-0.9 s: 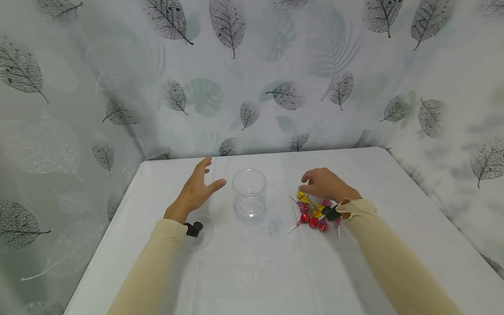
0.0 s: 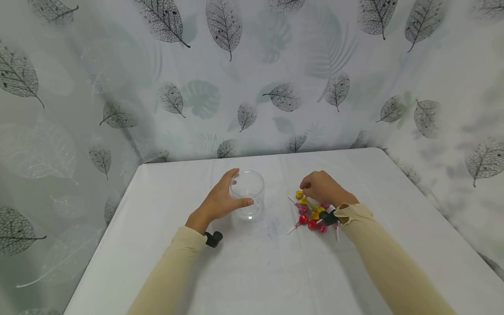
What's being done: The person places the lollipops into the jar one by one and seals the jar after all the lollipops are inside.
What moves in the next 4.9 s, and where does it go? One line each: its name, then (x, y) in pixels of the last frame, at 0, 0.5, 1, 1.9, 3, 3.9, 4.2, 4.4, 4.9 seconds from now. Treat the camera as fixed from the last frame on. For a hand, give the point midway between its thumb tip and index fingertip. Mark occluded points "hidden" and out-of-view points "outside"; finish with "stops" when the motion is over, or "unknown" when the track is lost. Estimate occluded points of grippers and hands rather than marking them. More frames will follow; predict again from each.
yellow lollipop: (299, 194) (299, 194) (299, 189) (280, 174) (263, 177) (257, 191) (257, 194) (257, 196) (254, 200)
left hand: (248, 185) (250, 185) (253, 186) (255, 189) stops
right hand: (304, 192) (304, 190) (307, 183) (296, 164) (280, 168) (269, 177) (264, 181) (261, 183) (258, 188)

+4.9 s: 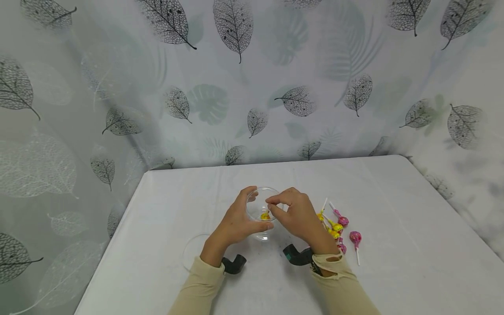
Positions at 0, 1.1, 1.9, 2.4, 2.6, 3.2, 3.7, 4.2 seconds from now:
right hand: (269, 204) (266, 208) (308, 190) (327, 192) (327, 194) (327, 200) stops

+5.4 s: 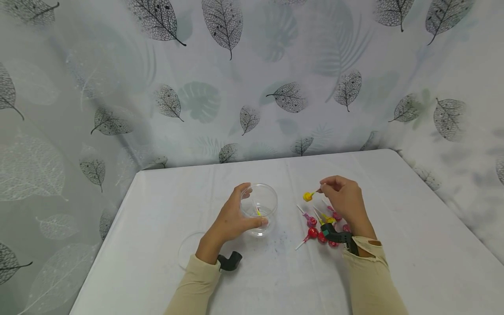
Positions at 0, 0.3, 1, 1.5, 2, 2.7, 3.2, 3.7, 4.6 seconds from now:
yellow lollipop: (308, 197) (305, 193) (297, 188) (292, 186) (284, 189) (277, 192) (273, 195) (272, 197) (269, 202)
right hand: (324, 184) (322, 181) (317, 176) (313, 175) (304, 177) (297, 181) (293, 183) (289, 185) (283, 190)

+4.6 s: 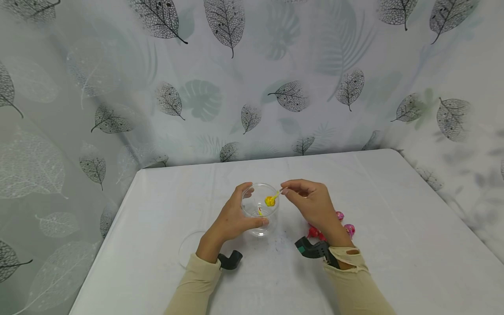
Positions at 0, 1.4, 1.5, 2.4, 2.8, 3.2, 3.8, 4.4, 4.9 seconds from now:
yellow lollipop: (270, 201) (269, 206) (269, 207) (267, 220) stops
right hand: (284, 189) (279, 194) (278, 195) (285, 191) (310, 183) (323, 191) (336, 220) (332, 225) (332, 220)

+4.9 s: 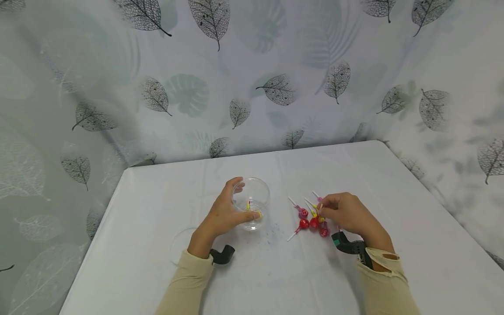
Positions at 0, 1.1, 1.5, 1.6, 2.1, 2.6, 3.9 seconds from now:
red lollipop: (314, 224) (307, 201) (305, 199) (304, 199) (301, 194) (294, 190) (278, 185)
right hand: (321, 212) (319, 190) (317, 188) (317, 187) (314, 184) (308, 179) (294, 176)

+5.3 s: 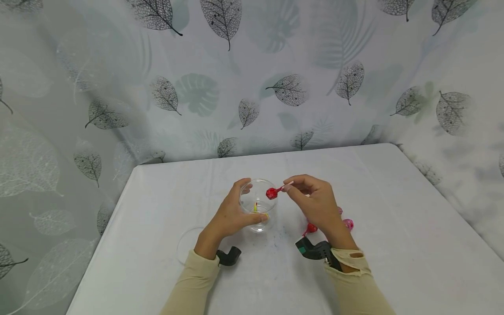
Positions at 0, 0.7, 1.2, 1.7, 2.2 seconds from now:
red lollipop: (272, 193) (269, 197) (267, 201) (264, 207) (264, 209)
right hand: (287, 186) (283, 189) (279, 193) (275, 199) (273, 201)

